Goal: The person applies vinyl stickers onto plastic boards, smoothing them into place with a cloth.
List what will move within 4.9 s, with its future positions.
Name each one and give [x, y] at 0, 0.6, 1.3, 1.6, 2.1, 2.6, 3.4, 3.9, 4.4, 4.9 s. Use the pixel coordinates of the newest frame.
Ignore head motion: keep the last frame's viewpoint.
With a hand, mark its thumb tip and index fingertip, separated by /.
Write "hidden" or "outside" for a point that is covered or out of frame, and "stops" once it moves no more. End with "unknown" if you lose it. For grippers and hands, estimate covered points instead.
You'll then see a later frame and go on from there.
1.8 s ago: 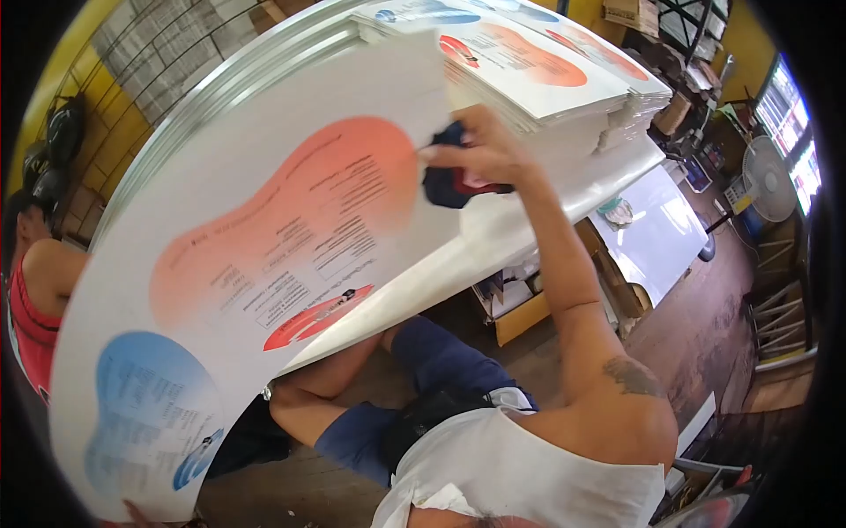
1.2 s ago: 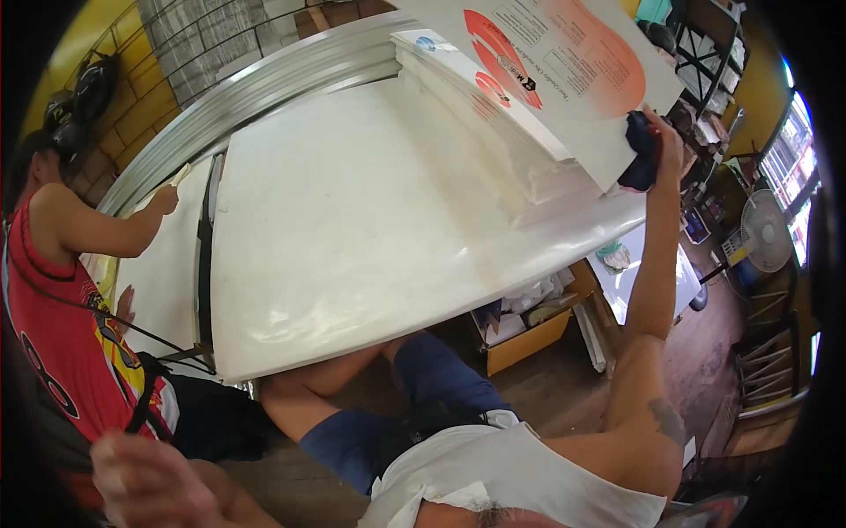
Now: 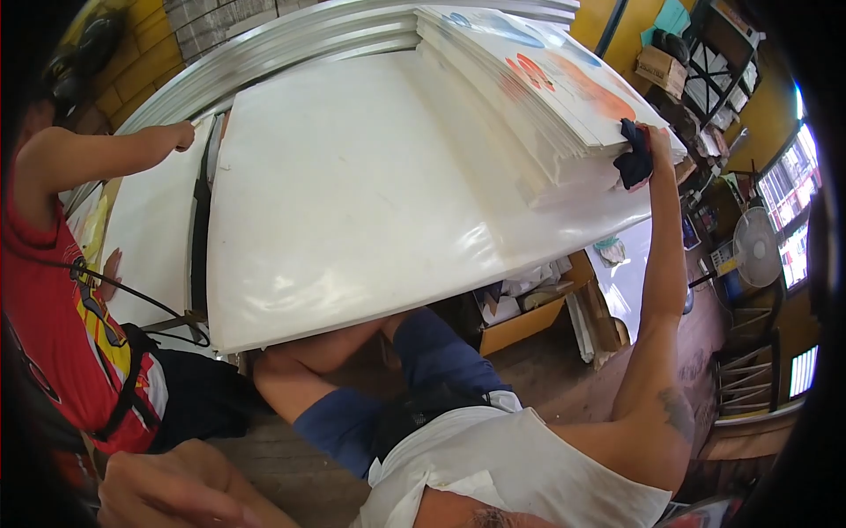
navy, red and pink cloth bundle: [634, 156] [631, 162] [485, 203] [411, 200] [590, 170] [586, 170] [591, 175] [588, 167] [580, 169] [576, 164]
right hand: [641, 119]/[633, 126] [630, 123]/[626, 130] [476, 180]/[497, 183] [406, 180]/[410, 175] [593, 153]/[608, 137] [591, 156]/[595, 146] [597, 159]/[604, 152] [600, 158]/[599, 150] [590, 156]/[594, 149] [589, 149]/[591, 144]

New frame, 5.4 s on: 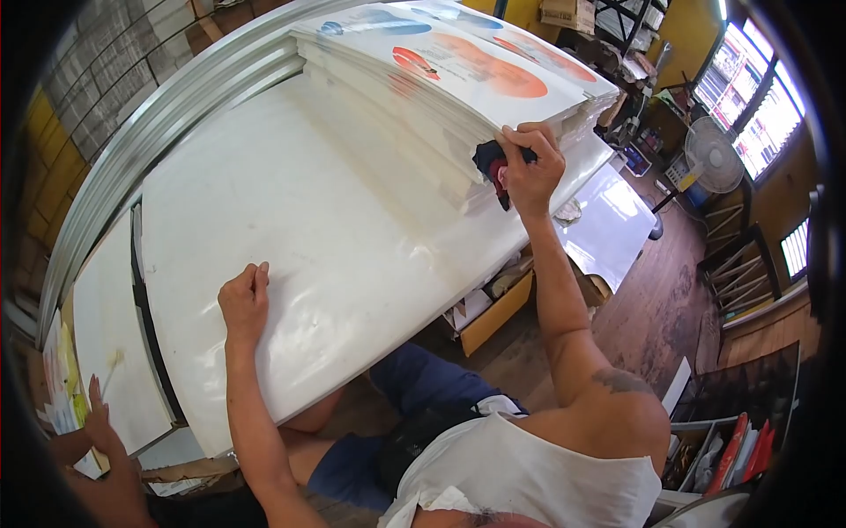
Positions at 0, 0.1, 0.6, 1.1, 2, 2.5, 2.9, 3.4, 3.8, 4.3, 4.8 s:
navy, red and pink cloth bundle: [494, 168] [495, 168] [380, 254] [288, 298] [248, 290] stops
left hand: [261, 265]/[257, 288] [261, 265]/[258, 288] [264, 271]/[268, 273] [246, 261]/[248, 272] [200, 260]/[213, 282] stops
right hand: [502, 135]/[507, 133] [503, 136]/[508, 135] [360, 199]/[343, 211] [267, 275]/[270, 272] [266, 287]/[268, 280] stops

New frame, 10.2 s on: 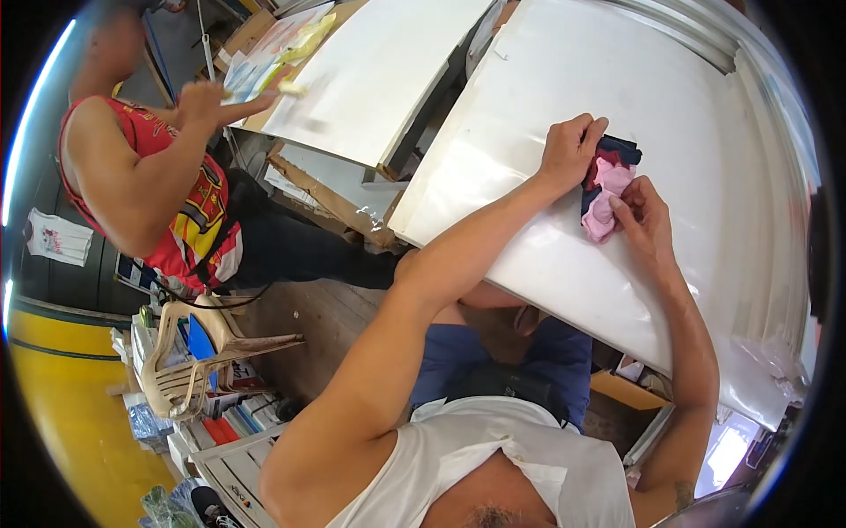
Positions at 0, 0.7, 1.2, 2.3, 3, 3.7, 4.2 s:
right hand: [613, 198]/[622, 200] [615, 198]/[623, 200] [614, 199]/[622, 192] [608, 199]/[609, 187] [608, 197]/[607, 180] stops

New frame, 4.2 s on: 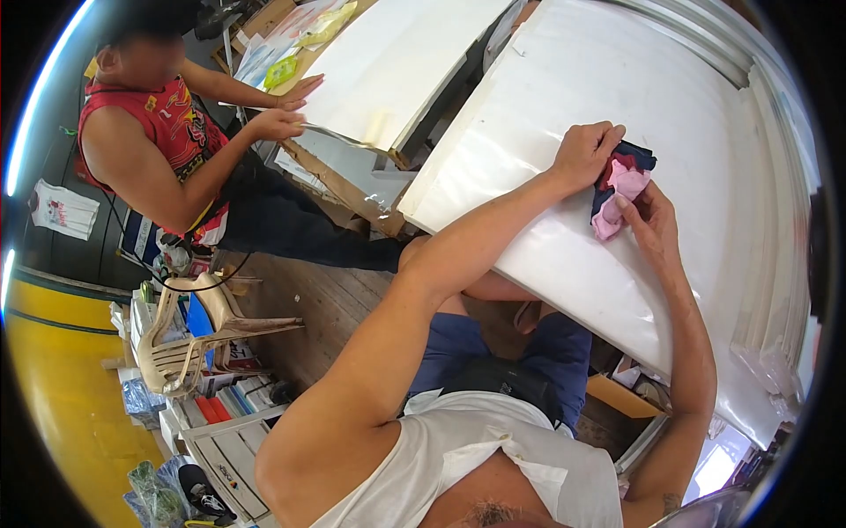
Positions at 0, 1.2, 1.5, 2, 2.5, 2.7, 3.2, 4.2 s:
navy, red and pink cloth bundle: [620, 187] [621, 187] [621, 188] [620, 188] [621, 188] [622, 189] [626, 184] [651, 185]
left hand: [622, 129]/[606, 150] [622, 129]/[605, 150] [623, 129]/[605, 151] [623, 129]/[607, 150] [623, 128]/[604, 150] [622, 128]/[604, 149] [618, 132]/[615, 137] [633, 147]/[631, 157]
right hand: [621, 197]/[619, 178] [620, 196]/[619, 177] [619, 197]/[619, 178] [620, 198]/[619, 179] [619, 197]/[619, 181] [619, 198]/[619, 181] [655, 189]/[650, 193] [676, 186]/[673, 193]

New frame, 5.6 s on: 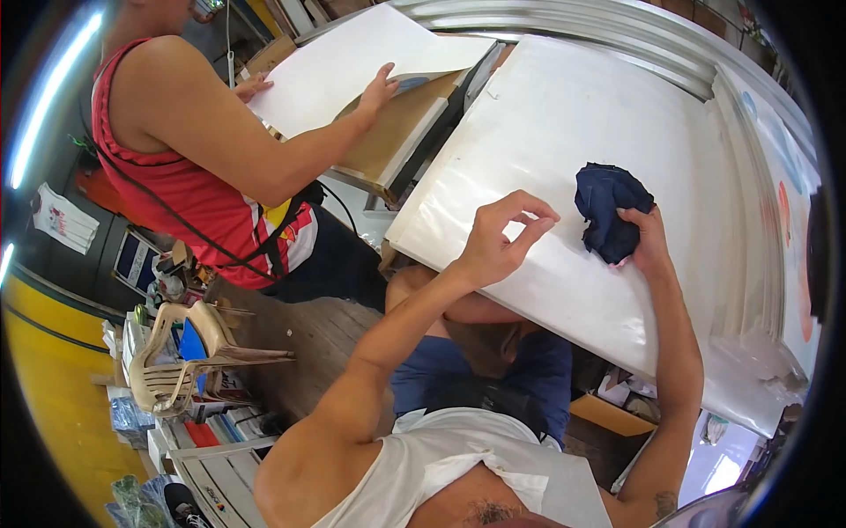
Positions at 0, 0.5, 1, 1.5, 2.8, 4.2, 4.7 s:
navy, red and pink cloth bundle: [611, 211] [610, 213] [608, 211] [609, 210] [625, 203] [600, 256] [552, 301]
left hand: [546, 222]/[550, 213] [536, 216]/[542, 212] [537, 218]/[544, 213] [539, 222]/[543, 214] [491, 272]/[496, 255] [562, 226]/[575, 196] [556, 236]/[570, 201]
right hand: [622, 213]/[615, 187] [622, 212]/[615, 190] [622, 213]/[615, 189] [622, 212]/[614, 189] [634, 184]/[630, 174] [608, 265]/[601, 238] [546, 330]/[533, 297]

